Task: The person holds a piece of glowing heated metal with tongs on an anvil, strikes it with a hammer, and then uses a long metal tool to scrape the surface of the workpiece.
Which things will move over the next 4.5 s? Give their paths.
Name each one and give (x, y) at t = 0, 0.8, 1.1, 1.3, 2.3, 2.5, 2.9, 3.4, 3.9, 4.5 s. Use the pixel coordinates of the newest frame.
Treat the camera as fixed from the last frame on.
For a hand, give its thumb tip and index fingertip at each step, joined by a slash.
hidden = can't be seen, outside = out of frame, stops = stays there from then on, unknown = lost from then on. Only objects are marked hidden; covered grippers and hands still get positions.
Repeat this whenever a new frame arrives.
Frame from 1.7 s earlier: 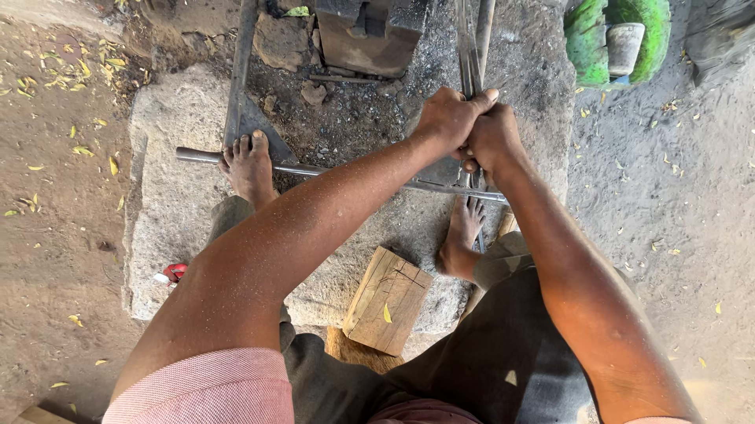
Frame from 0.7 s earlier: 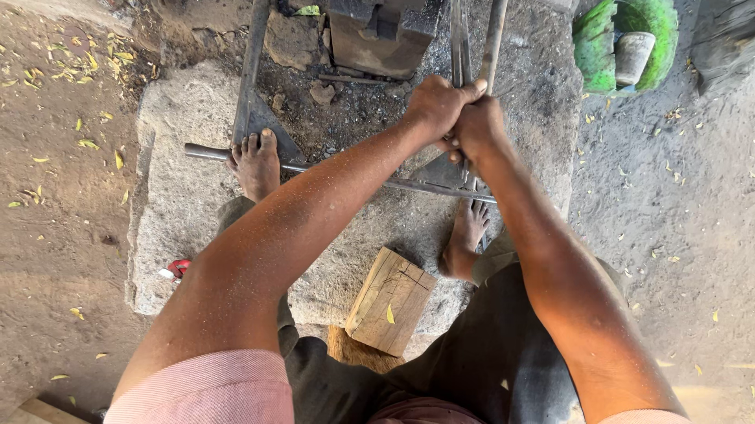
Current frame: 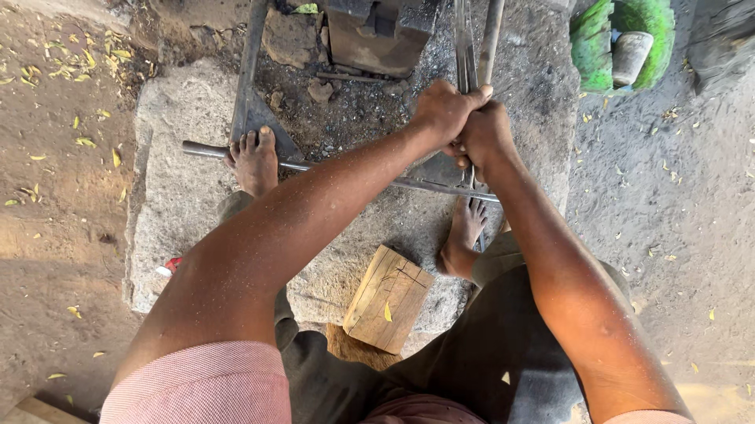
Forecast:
long metal tongs: (466, 65) (481, 76) (485, 77) (489, 81) (502, 97) (505, 113) (485, 98) (398, 58) (389, 52) (406, 40)
left hand: (485, 87)/(464, 116) (508, 95)/(489, 129) (512, 99)/(495, 130) (514, 101)/(500, 133) (532, 120)/(510, 144) (532, 142)/(513, 178) (510, 128)/(486, 161) (432, 55)/(446, 71) (424, 75)/(405, 99) (430, 59)/(424, 80)
right hand: (460, 108)/(451, 124) (478, 121)/(474, 134) (484, 122)/(478, 136) (488, 123)/(482, 136) (502, 144)/(497, 154) (507, 159)/(496, 170) (483, 146)/(474, 155) (437, 109)/(405, 149) (382, 137)/(386, 143) (413, 118)/(421, 129)

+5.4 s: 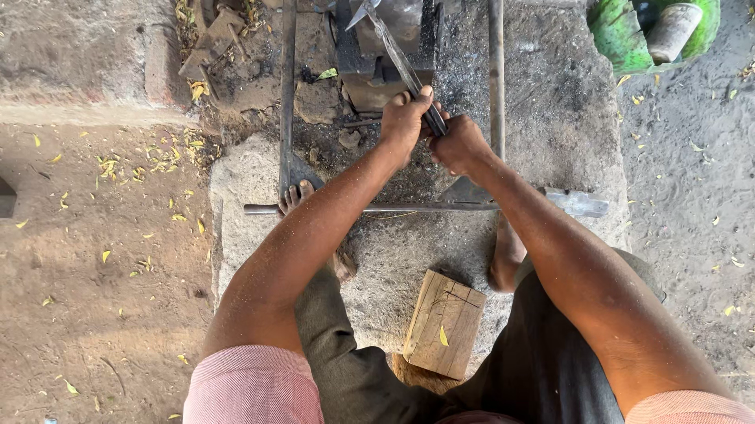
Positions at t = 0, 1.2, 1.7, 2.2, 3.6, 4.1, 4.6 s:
long metal tongs: (408, 75) (396, 97) (393, 111) (381, 129) (395, 125) (402, 112) (410, 98)
curved sickle blade: (367, 6) (371, 12) (374, 19) (375, 30) (392, 30) (389, 22) (388, 13)
left hand: (428, 91)/(431, 101) (413, 104)/(421, 120) (413, 125)/(420, 138) (401, 144)/(406, 157) (409, 137)/(414, 153) (417, 122)/(421, 138) (433, 119)/(432, 130)
right hand: (435, 144)/(439, 154) (427, 170)/(434, 179) (429, 182)/(442, 192) (417, 203)/(420, 209) (419, 197)/(424, 199) (428, 182)/(434, 190) (435, 167)/(438, 178)

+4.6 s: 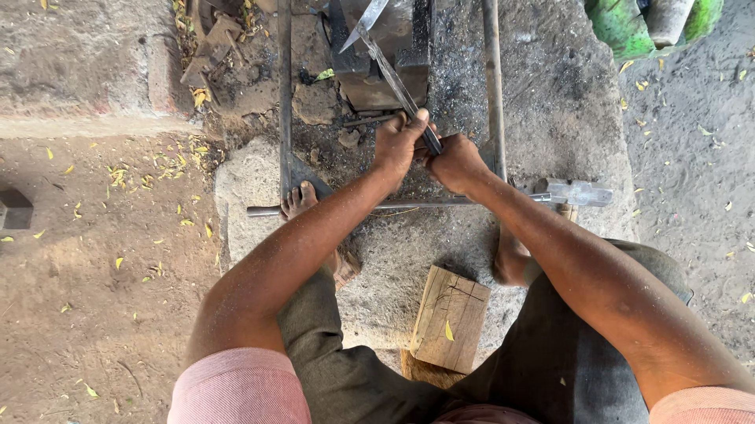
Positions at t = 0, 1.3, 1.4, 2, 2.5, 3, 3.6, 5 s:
long metal tongs: (401, 94) (392, 66) (389, 71) (380, 92) (370, 107) (368, 127) (368, 136) (382, 118)
curved sickle blade: (373, 13) (340, 5) (339, 8) (347, 11) (348, 19) (351, 31) (362, 35) (373, 27)
left hand: (425, 112)/(425, 124) (422, 87)/(421, 100) (409, 81)/(413, 98) (401, 102)/(407, 121) (390, 125)/(399, 141) (385, 140)/(392, 159) (383, 154)/(392, 172) (397, 135)/(404, 155)
right hand: (431, 161)/(435, 171) (429, 127)/(430, 134) (426, 137)/(427, 142) (412, 162)/(411, 158) (406, 179)/(399, 167) (393, 187)/(393, 175) (395, 198)/(396, 176) (405, 187)/(405, 154)

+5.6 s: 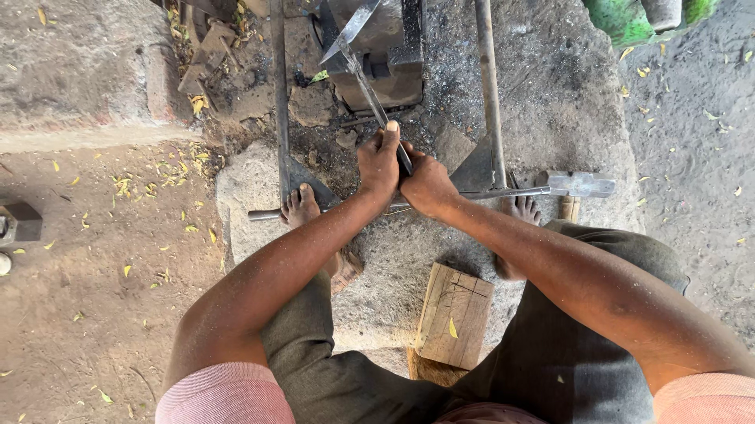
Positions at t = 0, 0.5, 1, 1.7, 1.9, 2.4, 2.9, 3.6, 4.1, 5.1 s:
long metal tongs: (377, 111) (382, 99) (381, 93) (383, 72) (375, 61) (378, 66) (384, 77) (388, 86) (385, 90) (373, 105)
curved sickle blade: (360, 19) (358, 14) (357, 10) outside outside outside outside (357, 2) (358, 4) (356, 11)
left hand: (392, 128)/(400, 146) (396, 117)/(405, 133) (399, 105)/(408, 127) (402, 81)/(410, 101) (399, 75)/(395, 95) (397, 77)/(409, 94) (409, 91)/(411, 108) (407, 101)/(417, 120) (403, 104)/(414, 122) (391, 118)/(401, 136)
right hand: (405, 180)/(404, 149) (408, 165)/(401, 136) (410, 157)/(404, 141) (418, 138)/(419, 141) (414, 132)/(415, 128) (415, 131)/(410, 114) (424, 148)/(419, 133) (427, 158)/(421, 149) (423, 161)/(416, 151) (403, 171)/(397, 154)

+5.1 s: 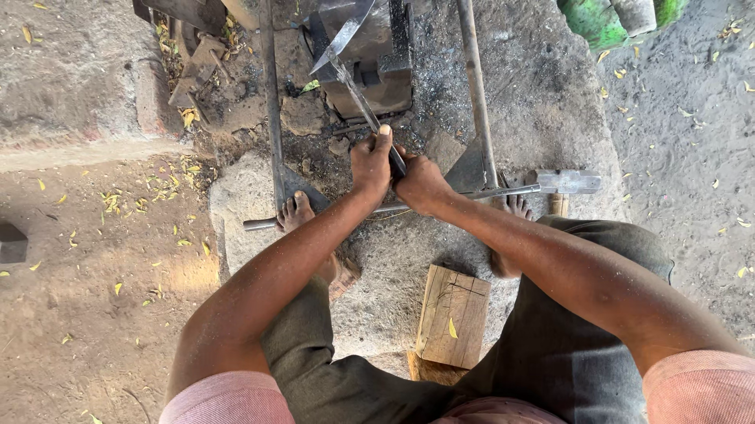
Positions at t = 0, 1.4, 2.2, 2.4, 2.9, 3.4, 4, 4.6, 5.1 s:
long metal tongs: (369, 118) (364, 135) (363, 162) (366, 142) (373, 119) (374, 101) (371, 85) (369, 100) (368, 105)
curved sickle blade: (350, 28) (358, 42) (362, 50) (360, 44) (359, 29) (355, 20) (342, 8) (346, 16) (345, 23)
left hand: (386, 131)/(397, 147) (380, 153)/(390, 172) (378, 176)/(390, 193) (381, 158)/(392, 178) (390, 128)/(402, 147) (390, 110)/(404, 133) (388, 94)/(401, 115) (389, 108)/(401, 130) (391, 114)/(403, 135)
right hand: (400, 181)/(393, 165) (395, 200)/(388, 174) (389, 218)/(387, 198) (398, 203)/(394, 201) (409, 176)/(405, 175) (418, 165)/(402, 146) (415, 149)/(405, 138) (417, 159)/(412, 146) (414, 161)/(408, 154)

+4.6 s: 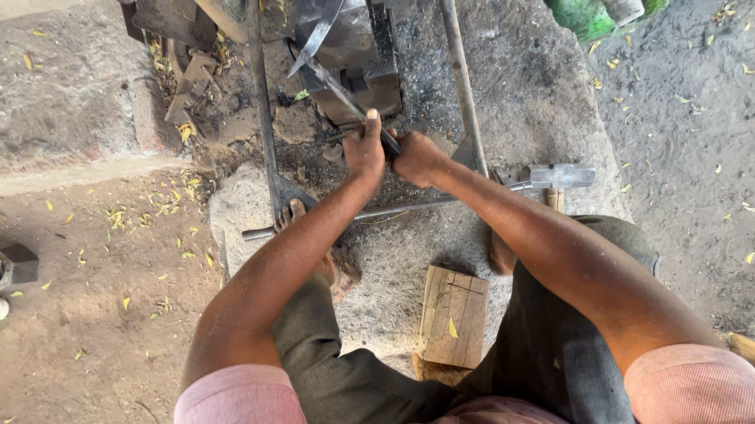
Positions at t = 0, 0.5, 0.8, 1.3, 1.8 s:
long metal tongs: (353, 107) (352, 112) (356, 118) (371, 166) (522, 150)
curved sickle blade: (323, 28) (322, 35) (327, 35) (345, 65) (507, 62)
left hand: (373, 113)/(387, 134) (375, 119)/(389, 139) (376, 126)/(389, 146) (392, 174)/(402, 188) (344, 265)/(337, 229)
right hand: (403, 161)/(398, 149) (401, 163)/(396, 157) (405, 175)/(395, 168) (417, 218)/(409, 206) (534, 188)/(536, 184)

